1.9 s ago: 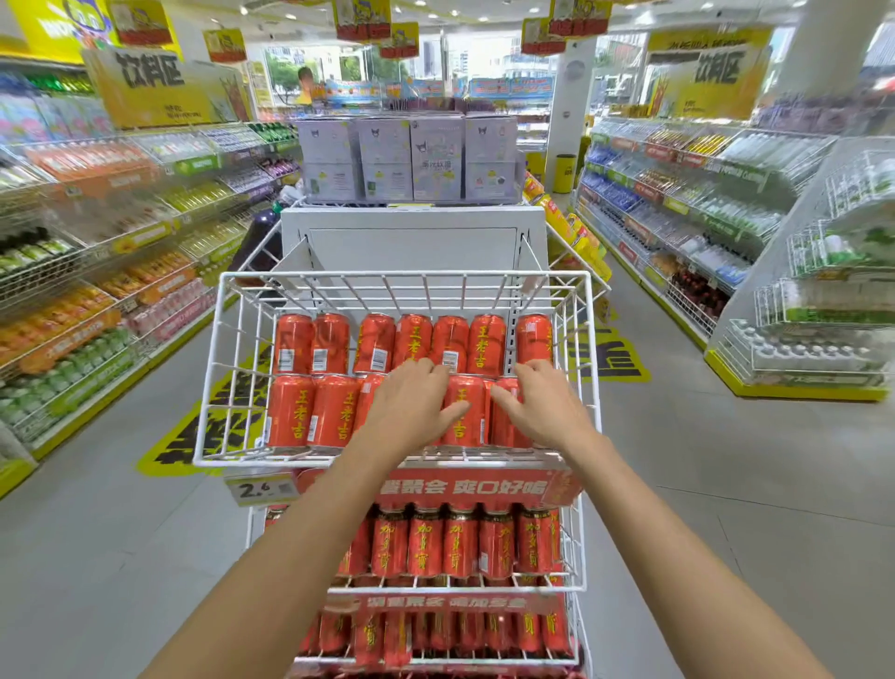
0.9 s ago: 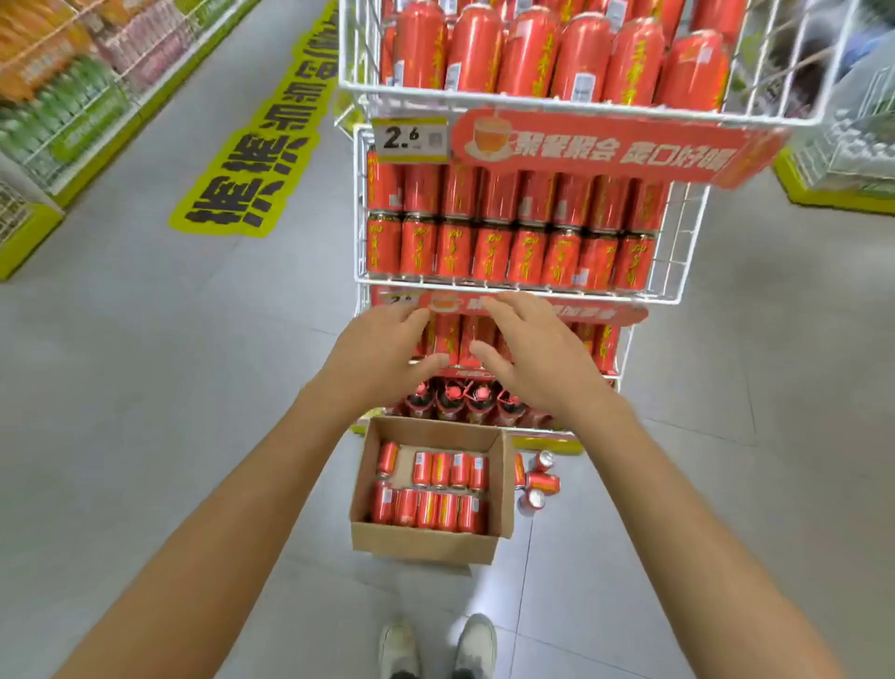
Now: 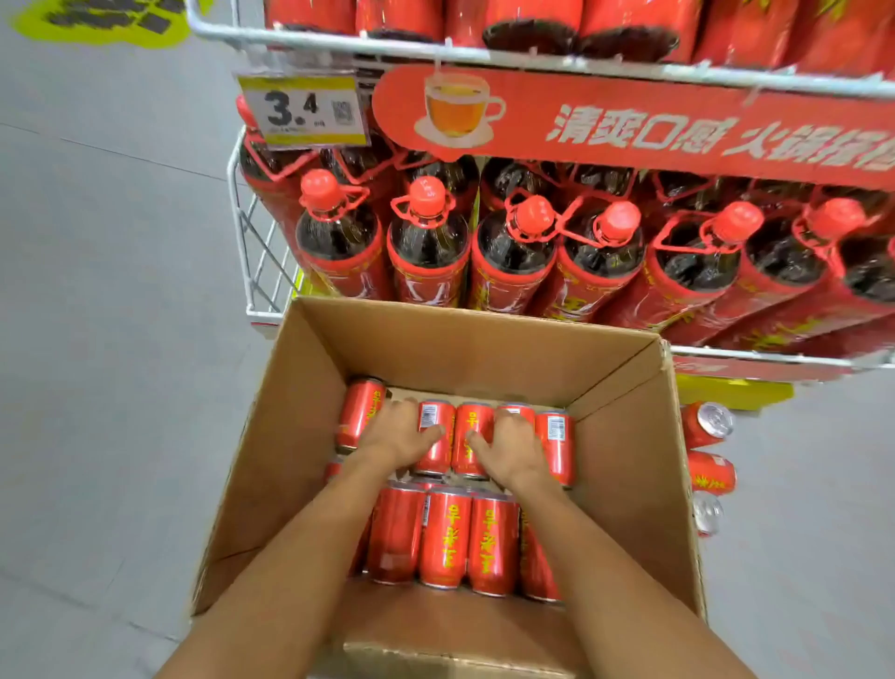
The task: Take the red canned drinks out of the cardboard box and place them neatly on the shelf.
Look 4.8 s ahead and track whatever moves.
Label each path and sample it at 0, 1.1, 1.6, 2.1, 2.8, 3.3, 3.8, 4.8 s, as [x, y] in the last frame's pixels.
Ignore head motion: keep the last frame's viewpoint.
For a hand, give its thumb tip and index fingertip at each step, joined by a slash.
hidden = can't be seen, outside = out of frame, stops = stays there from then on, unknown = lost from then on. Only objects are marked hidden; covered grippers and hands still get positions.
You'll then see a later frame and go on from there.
red drink can: [435, 435] [420, 416] hidden hidden hidden hidden hidden hidden
red drink can: [473, 438] [464, 411] hidden hidden hidden hidden hidden hidden
left hand: [442, 426]/[416, 426] [431, 417]/[413, 404] unknown
right hand: [469, 432]/[493, 430] [444, 412]/[479, 390] unknown

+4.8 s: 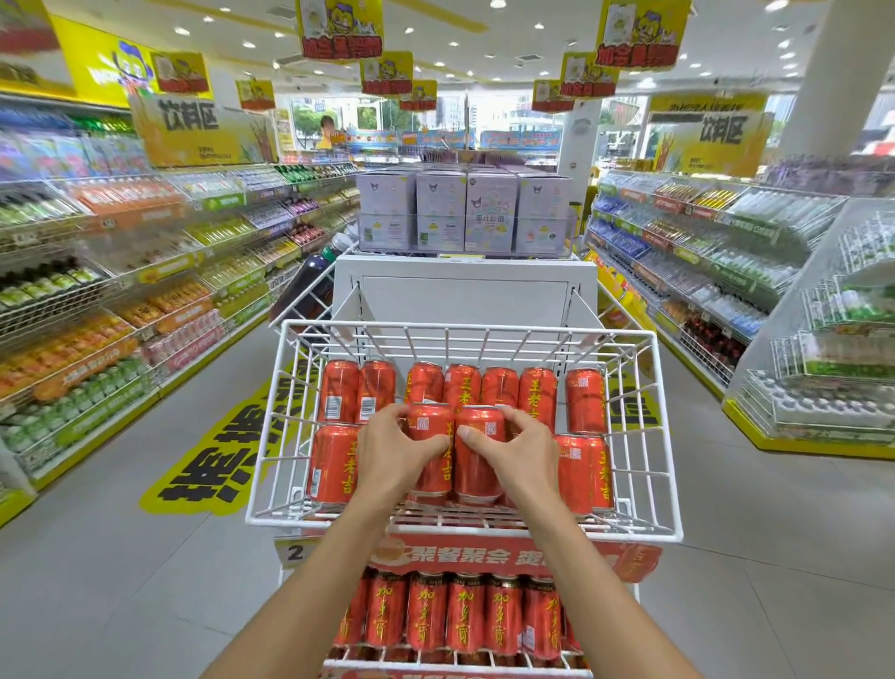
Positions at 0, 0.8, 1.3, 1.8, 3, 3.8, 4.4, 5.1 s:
red drink can: [429, 451] [341, 378] stops
red drink can: [480, 452] [388, 385] [386, 387] [390, 387] stops
left hand: [451, 437]/[421, 414] [346, 358]/[341, 367] [342, 370]/[331, 363] [347, 369]/[332, 365] [384, 416]/[362, 409] outside/[383, 610] outside outside
right hand: [458, 426]/[496, 405] [372, 368]/[393, 377] [371, 373]/[391, 372] [373, 368]/[401, 368] [397, 396]/[416, 375] [423, 662]/[459, 580] outside outside

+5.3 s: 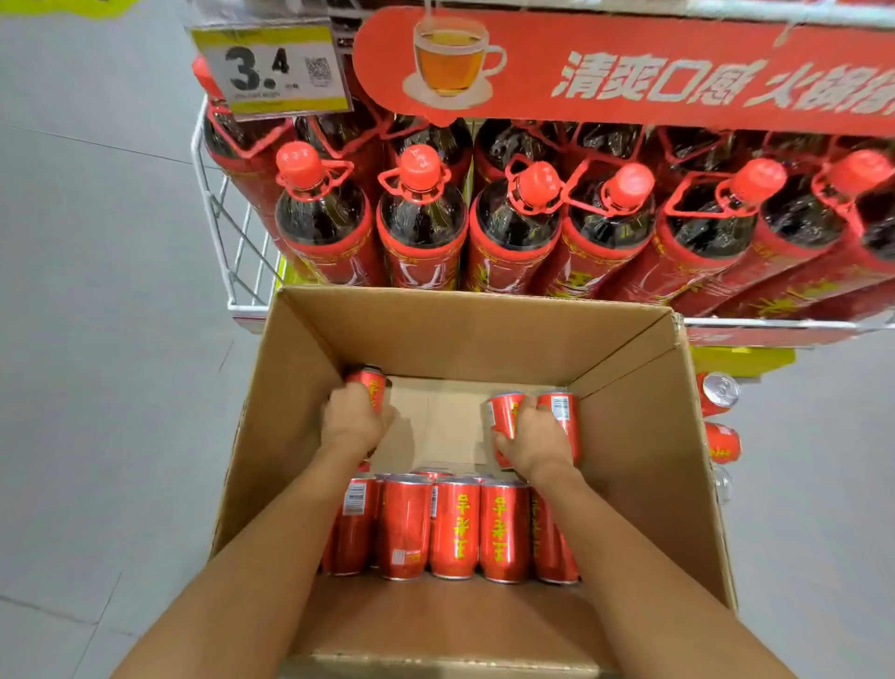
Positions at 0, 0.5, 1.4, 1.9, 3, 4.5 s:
red drink can: [366, 398] [414, 405] hidden hidden hidden hidden
left hand: [393, 409]/[364, 409] [437, 422]/[408, 416] unknown
right hand: [498, 430]/[531, 407] [481, 430]/[512, 403] unknown

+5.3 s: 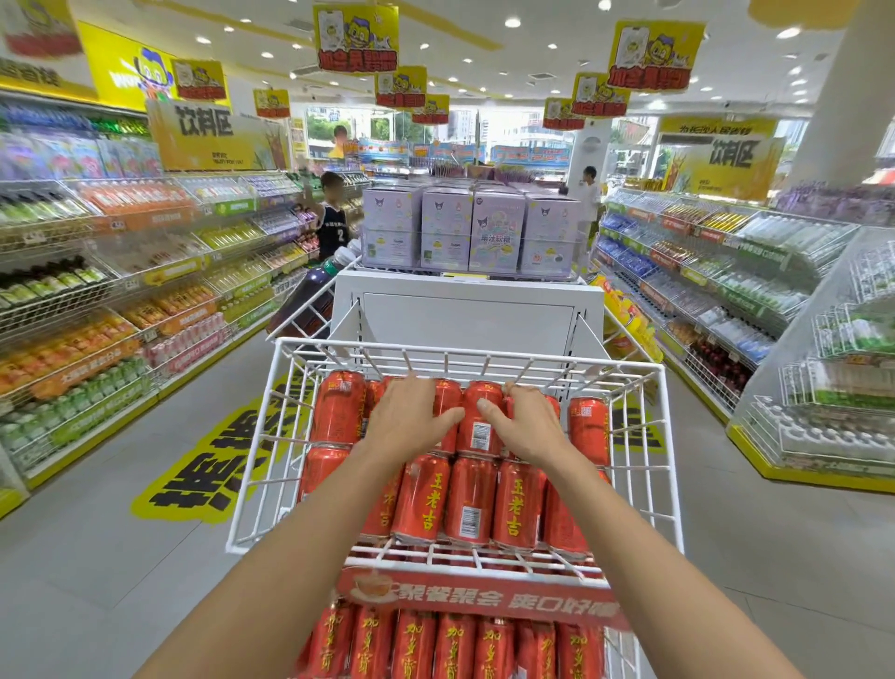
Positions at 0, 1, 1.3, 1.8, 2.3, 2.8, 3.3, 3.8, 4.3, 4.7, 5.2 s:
red drink can: hidden outside outside outside outside outside outside outside outside [467, 526] [454, 515]
red drink can: hidden outside outside outside outside outside outside outside outside [530, 531] [513, 517]
left hand: [460, 407]/[427, 413] outside outside outside outside outside outside outside [436, 669]/[413, 655] [498, 487]/[457, 458] [479, 521]/[446, 483]
right hand: [479, 402]/[501, 408] outside/[393, 640] outside outside outside outside outside outside [464, 660]/[481, 651] [507, 478]/[533, 470] [490, 524]/[525, 489]

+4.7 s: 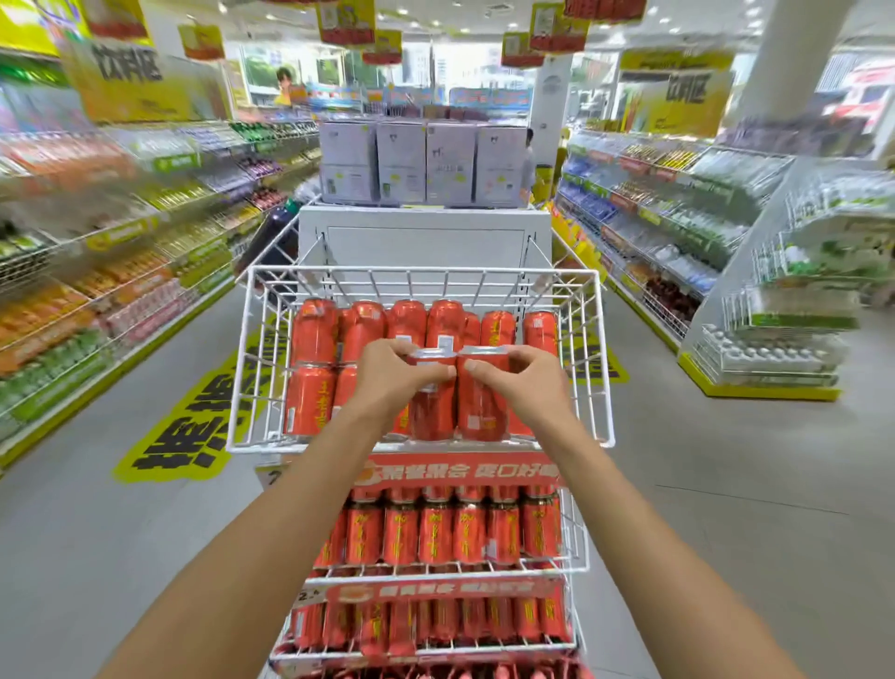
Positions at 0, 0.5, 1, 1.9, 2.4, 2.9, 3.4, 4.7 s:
red drink can: [432, 396] [423, 399] [429, 381] [431, 394] [460, 351] [493, 326] stops
red drink can: [482, 395] [472, 397] [482, 388] [481, 398] [505, 350] [527, 330] stops
left hand: [458, 373]/[423, 355] [446, 408]/[416, 383] [445, 401]/[412, 377] [451, 383]/[422, 369] [474, 338]/[446, 328] [509, 312]/[482, 319] [506, 313]/[482, 314] [499, 315]/[478, 316]
right hand: [464, 360]/[488, 361] [454, 406]/[485, 384] [467, 410]/[488, 390] [468, 404]/[491, 384] [491, 342]/[515, 327] [516, 319]/[533, 312] [510, 317]/[525, 325] [509, 323]/[531, 334]

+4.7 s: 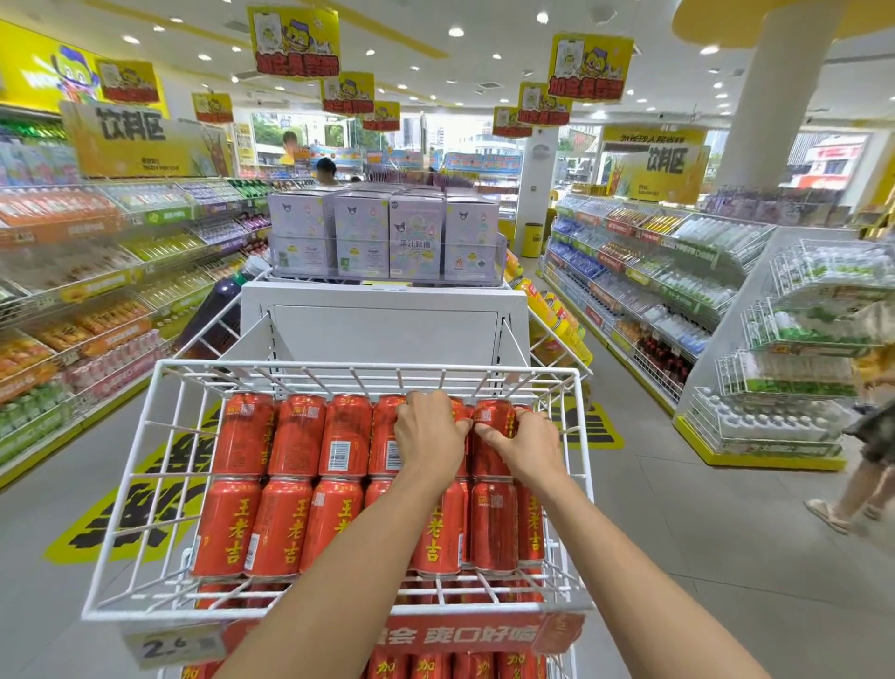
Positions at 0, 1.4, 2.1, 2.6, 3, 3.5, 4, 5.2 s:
red drink can: [453, 431] [420, 453] stops
red drink can: [492, 438] [462, 465] stops
left hand: [464, 416]/[440, 415] outside outside outside outside outside outside outside
right hand: [476, 423]/[504, 435] outside outside outside outside outside outside outside

